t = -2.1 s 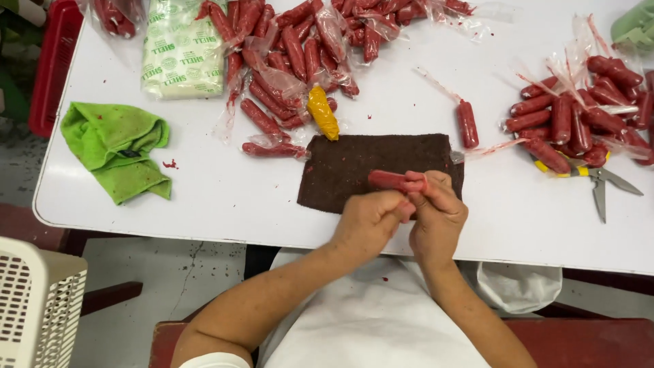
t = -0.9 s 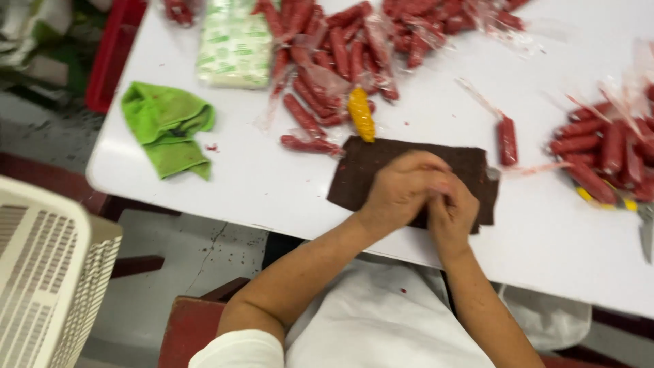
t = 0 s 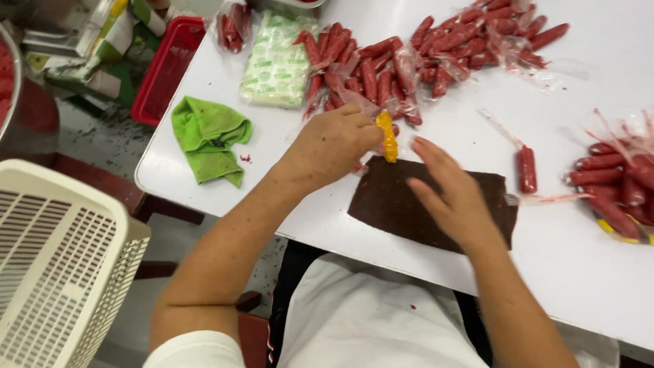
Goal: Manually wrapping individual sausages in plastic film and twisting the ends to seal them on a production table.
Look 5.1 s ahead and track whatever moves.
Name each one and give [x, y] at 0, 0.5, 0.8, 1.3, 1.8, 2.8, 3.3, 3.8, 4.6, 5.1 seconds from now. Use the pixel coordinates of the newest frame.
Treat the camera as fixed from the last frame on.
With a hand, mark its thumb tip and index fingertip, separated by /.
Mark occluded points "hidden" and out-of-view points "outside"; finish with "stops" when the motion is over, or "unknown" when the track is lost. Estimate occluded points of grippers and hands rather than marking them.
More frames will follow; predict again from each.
red sausage in plastic film: [565, 206] outside stops
red sausage in plastic film: [372, 161] [430, 199] [453, 206] [438, 211] [438, 206] [411, 232] [398, 261] [437, 219] [437, 211] [429, 255]
left hand: [374, 142]/[371, 145] [464, 182]/[436, 166] [474, 216]/[473, 176] [479, 179]/[466, 200] [474, 176]/[473, 201] [387, 276]/[386, 292] [407, 249]/[416, 266] [434, 213]/[424, 234] [433, 220]/[422, 182] [422, 184]/[417, 187]
right hand: [411, 182]/[412, 145] [430, 212]/[421, 221] [451, 206]/[443, 213] [433, 219]/[419, 221] [436, 215]/[423, 218] [397, 272]/[391, 266] [428, 244]/[424, 240] [440, 231]/[438, 233] [424, 219]/[450, 207] [422, 226]/[412, 242]

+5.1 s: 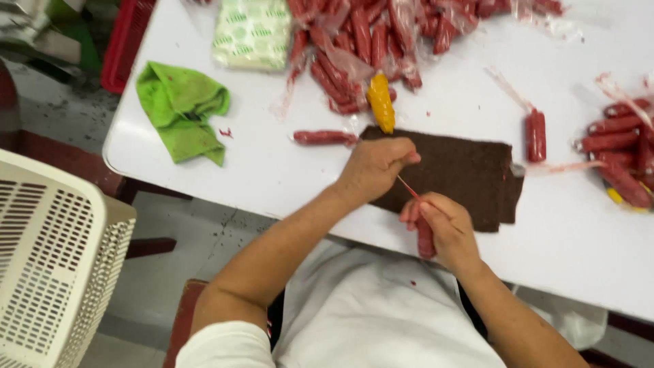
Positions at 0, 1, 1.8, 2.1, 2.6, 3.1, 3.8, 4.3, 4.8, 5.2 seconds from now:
yellow wrapped pricking tool: [381, 102] [381, 102] [381, 102] [381, 102] [381, 102] [381, 102] [380, 91] [440, 196] [423, 207] [432, 234]
red sausage in plastic film: [425, 233] [643, 151] stops
red sausage in plastic film: [324, 137] [417, 205] [442, 181] [427, 206] [410, 280] [437, 185] [459, 209] [464, 206] stops
left hand: [419, 156]/[413, 159] [433, 184]/[447, 145] [475, 137]/[469, 181] [373, 194]/[386, 199] [411, 248]/[408, 253] [444, 212]/[437, 223] [393, 106]/[371, 85] [448, 205]/[441, 183] [436, 213]/[428, 196] [438, 238]/[440, 227]
right hand: [418, 202]/[407, 218] [420, 178]/[408, 187] [433, 190]/[415, 195] [416, 216]/[409, 211] [452, 284]/[447, 291] [445, 199]/[441, 198] [469, 210]/[468, 208] [474, 201]/[476, 196] [484, 197]/[488, 193] [481, 196]/[485, 189]

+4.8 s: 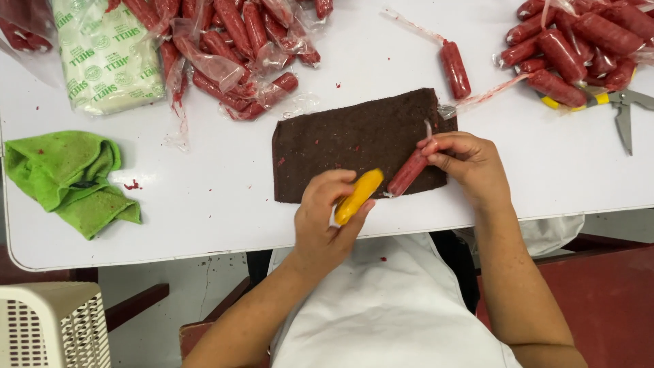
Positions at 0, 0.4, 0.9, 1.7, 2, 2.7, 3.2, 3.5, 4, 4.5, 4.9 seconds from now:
yellow wrapped pricking tool: [359, 196] [384, 214] [330, 143] [305, 163] stops
red sausage in plastic film: [409, 172] [409, 169] [413, 169] [399, 161] [416, 201] outside stops
red sausage in plastic film: [207, 61] [207, 61] [207, 61] [207, 61] [207, 61] [279, 122] [355, 187] [387, 179] [343, 191] [378, 326] [332, 208]
left hand: [368, 203]/[354, 189] [387, 220]/[383, 211] [365, 182]/[328, 119] [375, 179]/[370, 162] [393, 196]/[408, 190] [233, 28]/[236, 19] [379, 106]/[376, 141] [407, 179]/[416, 172] [302, 267]/[318, 232] [340, 296]/[332, 303] [375, 210]/[382, 228]
right hand: [425, 157]/[427, 151] [422, 156]/[425, 147] [425, 171]/[424, 163] [379, 172]/[402, 149] [372, 185]/[363, 186] [411, 51]/[404, 5] [361, 140]/[354, 159] [368, 170]/[359, 185] [340, 224]/[332, 228] [383, 334]/[379, 338] [366, 190]/[365, 199]

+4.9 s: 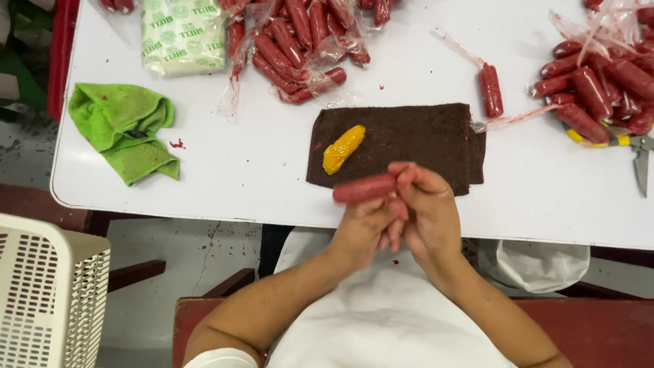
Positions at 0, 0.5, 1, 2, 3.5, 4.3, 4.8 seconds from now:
red sausage in plastic film: [365, 188] [400, 191] [397, 165] [396, 163] [626, 108] stops
red sausage in plastic film: [318, 22] [318, 22] [318, 22] [318, 22] [321, 22] [405, 162] [431, 181]
left hand: [401, 201]/[405, 218] [397, 180]/[393, 199] [405, 202]/[397, 151] [389, 158]/[391, 141] [338, 42]/[324, 44] [422, 136]/[418, 173] [452, 172]/[424, 199]
right hand: [400, 176]/[397, 184] [405, 183]/[400, 193] [413, 167]/[406, 159] [380, 161]/[407, 140] [429, 169]/[420, 154] [393, 172]/[385, 187] [421, 185]/[408, 202]

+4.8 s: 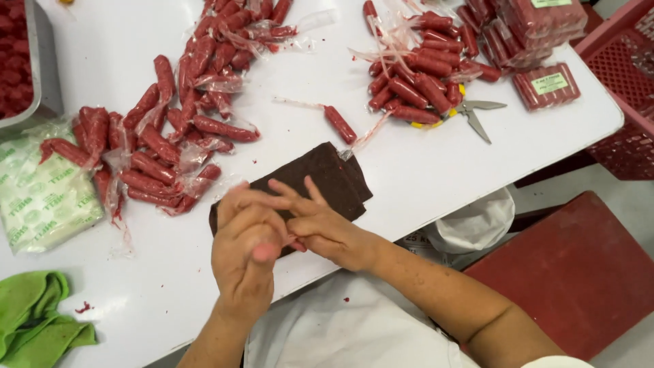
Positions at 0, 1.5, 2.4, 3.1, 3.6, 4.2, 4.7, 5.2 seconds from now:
red sausage in plastic film: [286, 241] [289, 299] [281, 268] [262, 253] [267, 247] [275, 233] [306, 240] hidden
left hand: [260, 247]/[288, 258] [273, 276]/[285, 291] [292, 322]/[295, 341] [291, 265]/[298, 278] [294, 273]/[270, 237] [271, 232]/[265, 239] [300, 230]/[305, 229] [155, 163]/[172, 142]
right hand: [299, 237]/[301, 254] [317, 292]/[329, 304] [305, 307]/[289, 313] [292, 256]/[292, 257] [286, 247]/[279, 250] [282, 236]/[289, 216] [285, 230]/[288, 238] [385, 88]/[371, 75]

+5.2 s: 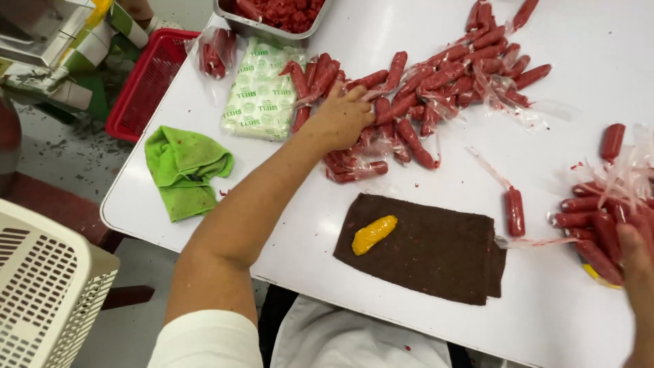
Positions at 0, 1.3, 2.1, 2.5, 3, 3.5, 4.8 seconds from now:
yellow wrapped pricking tool: [374, 234] [374, 234] [374, 234] [374, 234] [387, 226] [431, 254] [334, 191]
red sausage in plastic film: [360, 112] [351, 285] [380, 301] [411, 255] [428, 250] [438, 244] [431, 262]
left hand: [354, 126]/[372, 119] [346, 286]/[366, 287] [415, 306]/[415, 323] [416, 276]/[410, 297] [393, 241]/[378, 203] [420, 262]/[426, 239] [439, 296]/[434, 260]
right hand: [616, 218]/[597, 192] [394, 296]/[391, 292] [413, 284]/[412, 281] [428, 284]/[421, 289] [443, 242]/[441, 235] [442, 244]/[439, 239] [434, 272]/[428, 270]

